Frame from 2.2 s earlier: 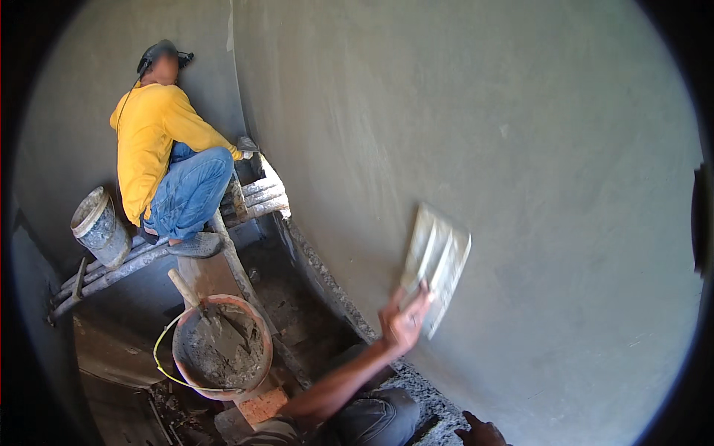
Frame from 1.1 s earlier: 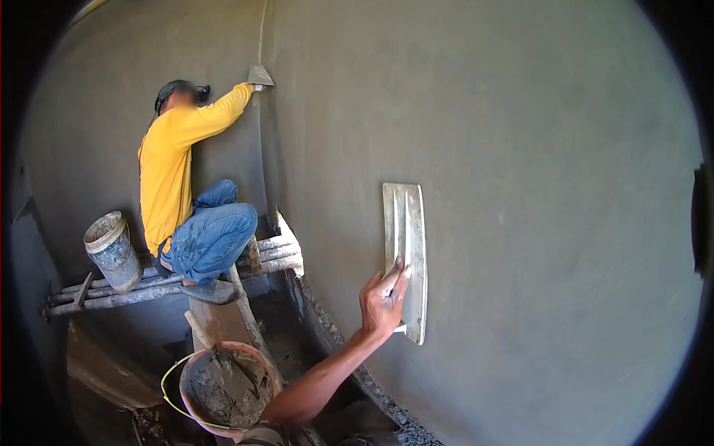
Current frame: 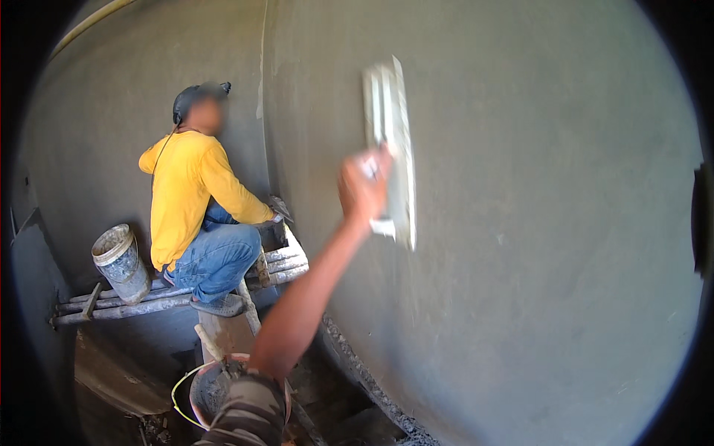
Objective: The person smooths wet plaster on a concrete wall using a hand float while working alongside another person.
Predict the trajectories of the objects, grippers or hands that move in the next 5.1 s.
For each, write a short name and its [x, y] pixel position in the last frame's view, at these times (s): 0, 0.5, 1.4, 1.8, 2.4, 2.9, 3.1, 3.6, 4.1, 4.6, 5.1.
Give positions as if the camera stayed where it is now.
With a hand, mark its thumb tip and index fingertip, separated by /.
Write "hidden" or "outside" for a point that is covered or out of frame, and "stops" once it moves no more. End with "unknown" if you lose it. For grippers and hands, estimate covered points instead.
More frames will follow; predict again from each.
white rectangular plastering float: [389, 154] [368, 136] [396, 217] [437, 252] [422, 170] [429, 239] [438, 269] [372, 403] [370, 381] [554, 405] outside
left hand: [390, 151]/[383, 155] [365, 126]/[359, 137] [398, 215]/[387, 216] [436, 258]/[424, 252] [421, 150]/[405, 153] [435, 214]/[417, 225] [441, 234]/[415, 244] [369, 423]/[369, 416] [371, 389]/[368, 374] [569, 395]/[583, 376] outside

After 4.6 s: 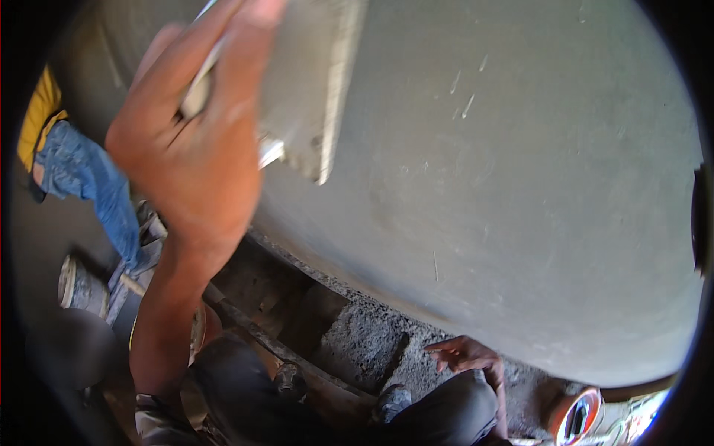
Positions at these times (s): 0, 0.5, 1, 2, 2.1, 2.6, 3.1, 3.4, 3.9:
white rectangular plastering float: [299, 72] [420, 277] [425, 258] [256, 144] [265, 173] [325, 253] [323, 259] [389, 293] [382, 286]
left hand: [249, 18]/outside [423, 293]/[418, 280] [425, 288]/[422, 275] [243, 135]/[244, 137] [251, 167]/[252, 170] [319, 249]/[328, 253] [312, 255]/[323, 263] [371, 284]/[384, 292] [365, 280]/[366, 280]
right hand: [439, 358]/[428, 350] [442, 363]/[433, 357] [441, 360]/[436, 355] [470, 367]/[467, 363] [471, 372]/[468, 368] [461, 386]/[460, 384] [454, 376]/[455, 375] [441, 381]/[442, 378] [437, 377]/[437, 374]

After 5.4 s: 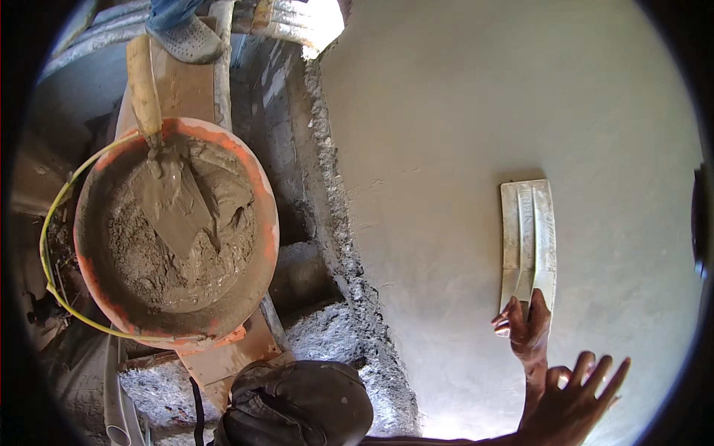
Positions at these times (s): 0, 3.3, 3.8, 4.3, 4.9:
white rectangular plastering float: [528, 254] [278, 300] [298, 291] [436, 283] [554, 252]
right hand: [514, 296]/[519, 296] [267, 260]/[313, 272] [293, 252]/[330, 281] [490, 271]/[452, 283] [549, 301]/[561, 288]

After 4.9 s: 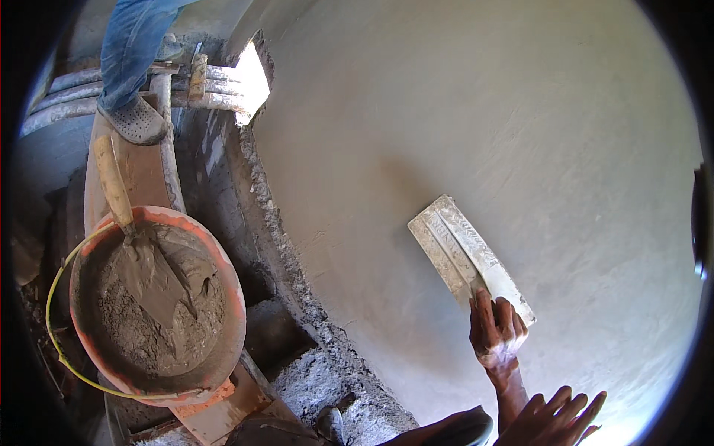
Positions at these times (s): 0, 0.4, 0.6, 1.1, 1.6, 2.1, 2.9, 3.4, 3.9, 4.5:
white rectangular plastering float: [470, 261] [477, 258] [476, 270] [477, 247] [479, 253] [471, 269] [399, 253] [416, 237] [405, 259] [402, 253]
left hand: [587, 427]/[596, 386] [591, 424]/[597, 385] [592, 416]/[597, 376] [590, 414]/[593, 379] [586, 402]/[587, 365] [503, 315]/[465, 307] [394, 258]/[379, 243] [411, 245]/[418, 218] [399, 265]/[404, 241] [394, 258]/[405, 236]
right hand: [479, 302]/[484, 289] [482, 299]/[486, 285] [482, 307]/[485, 295] [485, 285]/[488, 271] [490, 291]/[493, 280] [476, 325]/[482, 306] [436, 377]/[429, 372] [389, 400]/[387, 394] [382, 399]/[381, 394] [374, 402]/[372, 397]

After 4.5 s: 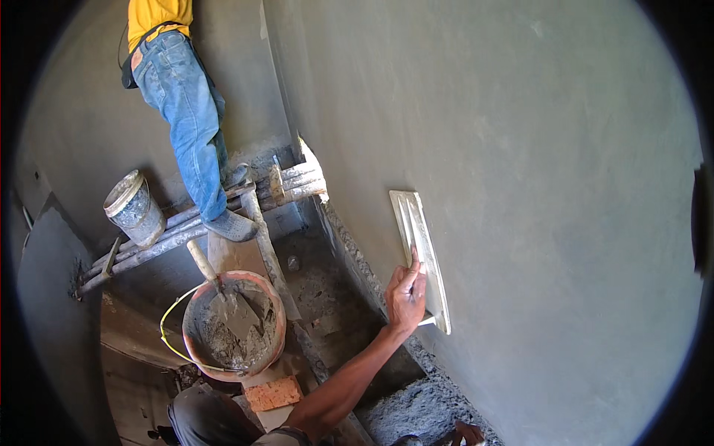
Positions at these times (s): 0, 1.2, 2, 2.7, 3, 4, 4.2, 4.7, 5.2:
white rectangular plastering float: [421, 260] [373, 178] [425, 205] [368, 105] [425, 296] [428, 245] [413, 55] [398, 326] [371, 269]
left hand: [419, 267]/[411, 242] [371, 179]/[366, 175] [425, 221]/[415, 185] [354, 85]/[356, 95] [422, 292]/[412, 274] [424, 274]/[419, 244] outside/[384, 10] [405, 334]/[394, 318] [375, 299]/[357, 273]
right hand: [460, 434]/[458, 427] [451, 424]/[450, 418] [455, 415]/[457, 409] [458, 421]/[461, 408] [457, 415]/[460, 402] [454, 411]/[454, 399] [451, 415]/[453, 404] [462, 386]/[462, 370] [389, 344]/[382, 298]

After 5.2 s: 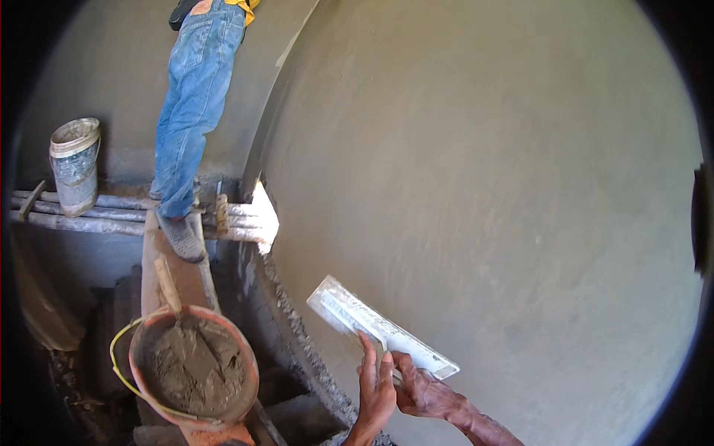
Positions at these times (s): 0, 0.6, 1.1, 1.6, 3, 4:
white rectangular plastering float: [382, 332] [468, 202] [447, 201] [421, 163] [374, 198] [382, 281]
left hand: [388, 355]/[361, 335] [322, 334]/[306, 315] [279, 329]/[274, 316] [260, 331]/[255, 317] [292, 338]/[288, 322] [249, 338]/[246, 325]
right hand: [392, 390]/[391, 355] [472, 228]/[490, 210] [447, 218]/[466, 203] [410, 167]/[431, 161] [366, 211]/[379, 204] [379, 291]/[390, 280]

